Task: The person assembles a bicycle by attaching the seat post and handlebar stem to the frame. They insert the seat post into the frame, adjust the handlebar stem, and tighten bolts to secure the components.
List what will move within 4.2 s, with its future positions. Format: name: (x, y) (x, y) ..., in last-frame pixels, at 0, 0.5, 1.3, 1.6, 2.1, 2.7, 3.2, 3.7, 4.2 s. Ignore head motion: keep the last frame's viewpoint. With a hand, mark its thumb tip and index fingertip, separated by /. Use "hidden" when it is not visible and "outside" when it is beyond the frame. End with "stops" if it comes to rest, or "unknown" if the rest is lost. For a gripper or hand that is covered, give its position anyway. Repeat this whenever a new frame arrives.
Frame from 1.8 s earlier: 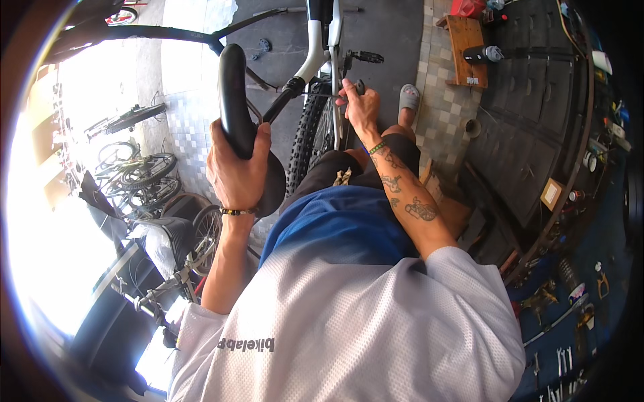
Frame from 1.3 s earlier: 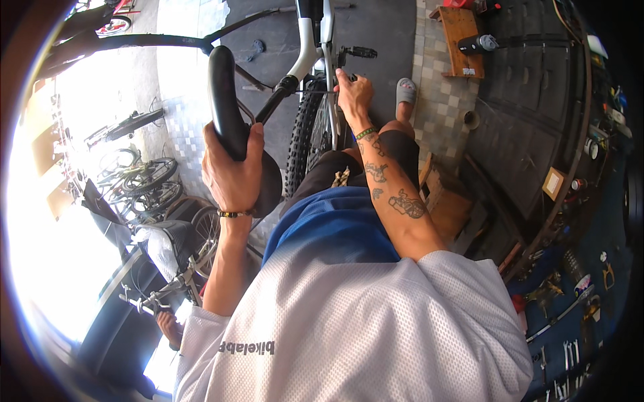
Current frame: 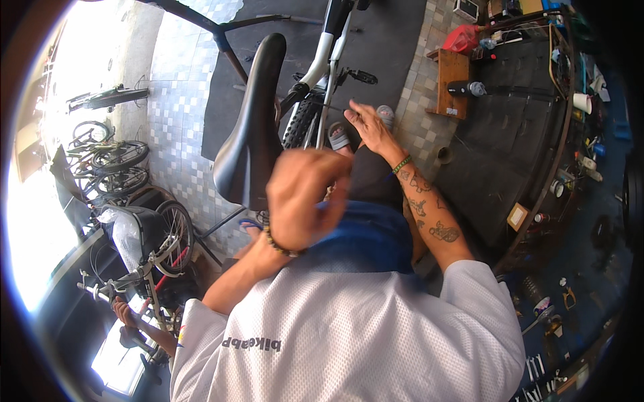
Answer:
black and purple saddle with seat post: (256, 131) (256, 131) (256, 131) (256, 131) (266, 110) (233, 153) (212, 186) (195, 214) (188, 237)
hex key: (331, 108) (336, 112) (319, 111) (336, 107) hidden hidden hidden hidden hidden
left hand: (341, 178)/(343, 159) (309, 104)/(310, 101) (336, 142)/(327, 137) (291, 120)/(248, 87) (282, 111)/(247, 93) (243, 150)/(206, 138) (220, 183)/(183, 170) (201, 200)/(168, 183) (180, 209)/(154, 197)
right hand: (346, 113)/(353, 99) (359, 118)/(355, 110) (323, 115)/(326, 112) (339, 107)/(341, 99) (303, 106)/(291, 92) stops

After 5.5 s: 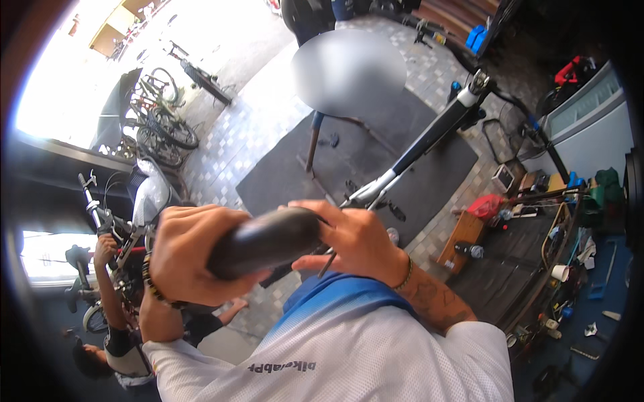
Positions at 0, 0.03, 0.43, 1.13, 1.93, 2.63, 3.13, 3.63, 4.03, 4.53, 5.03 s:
black and purple saddle with seat post: (270, 243) (278, 241) (424, 222) outside outside outside outside outside outside outside outside
hex key: (328, 263) (326, 264) (418, 270) outside hidden hidden hidden hidden hidden hidden hidden
left hand: (259, 268)/(248, 227) (270, 268)/(263, 222) (342, 67)/(351, 70) (425, 367)/(447, 366) outside outside outside outside outside outside outside
right hand: (304, 253)/(304, 211) (300, 258)/(299, 217) (419, 248)/(434, 236) outside outside outside outside outside outside outside outside

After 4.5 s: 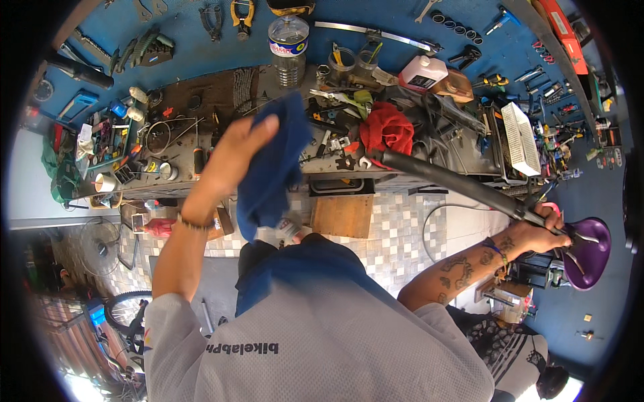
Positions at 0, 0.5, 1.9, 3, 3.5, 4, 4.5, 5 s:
black and purple saddle with seat post: (523, 212) (509, 203) (485, 205) (364, 133) (349, 137) (355, 140) stops
blue rag: (274, 166) (341, 158) (333, 134) stops
left hand: (276, 119)/(285, 135) (343, 165)/(349, 160) (315, 159)/(331, 173) (243, 151)/(256, 158) (250, 156)/(262, 162) (241, 269)/(247, 268) (297, 324)/(299, 323) (264, 318)/(269, 321)
right hand: (570, 244)/(557, 222) (555, 221)/(539, 206) (529, 225)/(515, 209) (403, 112)/(389, 129) (387, 121)/(391, 138) (307, 102)/(305, 97) (300, 109)/(292, 101) (262, 130)/(265, 128)

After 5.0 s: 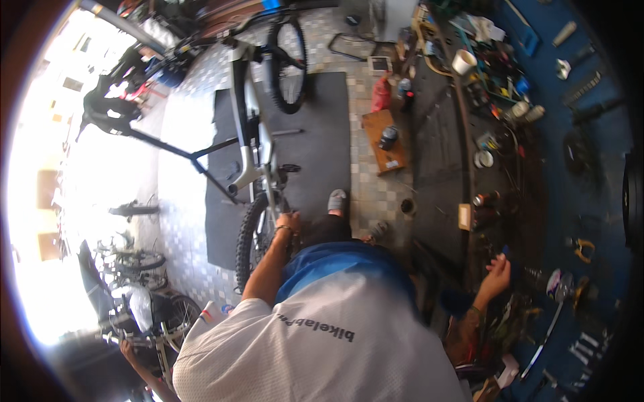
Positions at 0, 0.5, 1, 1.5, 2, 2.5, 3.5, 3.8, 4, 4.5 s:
black cable housing: (503, 242) (503, 242) (508, 244) (544, 235) (490, 219) (463, 219) (405, 224) (383, 207) (378, 212) (462, 261)
left hand: (299, 215)/(293, 219) (304, 221)/(302, 220) (297, 222)/(294, 219) (318, 206)/(316, 206) (464, 201)/(471, 208) (438, 182)/(444, 192) (373, 175)/(368, 166) (300, 152)/(306, 160) (270, 149)/(276, 153) (208, 140)/(209, 128)
right hand: (500, 255)/(499, 254) (463, 241)/(462, 239) (491, 239)/(496, 241) (550, 260)/(547, 254) (499, 252)/(494, 240) (471, 228)/(473, 214) (462, 216)/(465, 215) (449, 231)/(446, 229) (455, 239)/(449, 238) (450, 265)/(452, 264)

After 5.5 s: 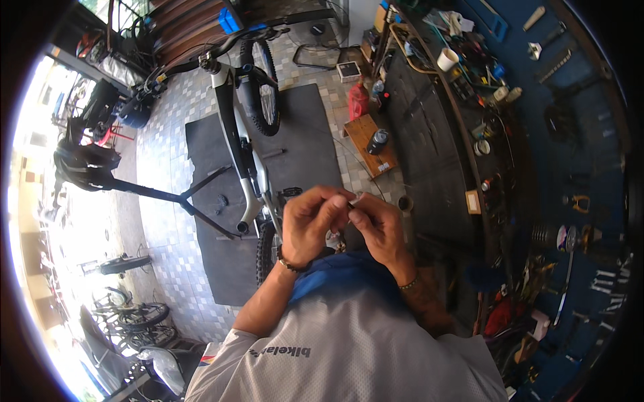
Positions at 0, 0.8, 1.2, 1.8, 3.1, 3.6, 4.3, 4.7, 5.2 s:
black cable housing: (349, 204) (273, 72) (278, 73) (249, 46) (263, 30) (258, 37) (250, 35) (256, 37) (266, 42)
left hand: (340, 199)/(347, 198) (240, 76)/(245, 76) (236, 81)/(242, 81) (261, 133)/(268, 134) (280, 166)/(284, 163) (276, 165)/(278, 162) (224, 94)/(224, 80) (218, 106)/(213, 93) (251, 143)/(257, 145)
right hand: (348, 213)/(351, 213) (293, 69)/(293, 73) (296, 63)/(296, 63) (258, 34)/(252, 36) (274, 44)/(270, 47) (255, 51)/(260, 54) (266, 59)/(263, 61) (258, 58)/(257, 59) (267, 52)/(267, 56)

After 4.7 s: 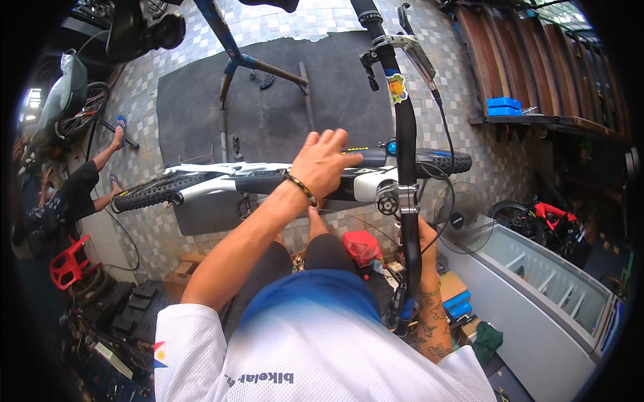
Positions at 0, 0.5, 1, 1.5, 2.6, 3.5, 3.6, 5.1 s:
black cable housing: (435, 233) (423, 239) (433, 224) (430, 224) (429, 220) (431, 216) (433, 214) (434, 229)
left hand: (335, 164)/(362, 154) (267, 222)/(266, 226) (258, 228)/(259, 229) (255, 234)/(257, 233) (360, 195)/(364, 161) (364, 202)/(367, 164) stops
right hand: (399, 231)/(400, 224) (406, 239)/(404, 233) (402, 224)/(400, 221) (403, 220)/(402, 216) (382, 196)/(382, 196) (394, 213)/(394, 209) (390, 206)/(389, 202) (402, 231)/(396, 234)

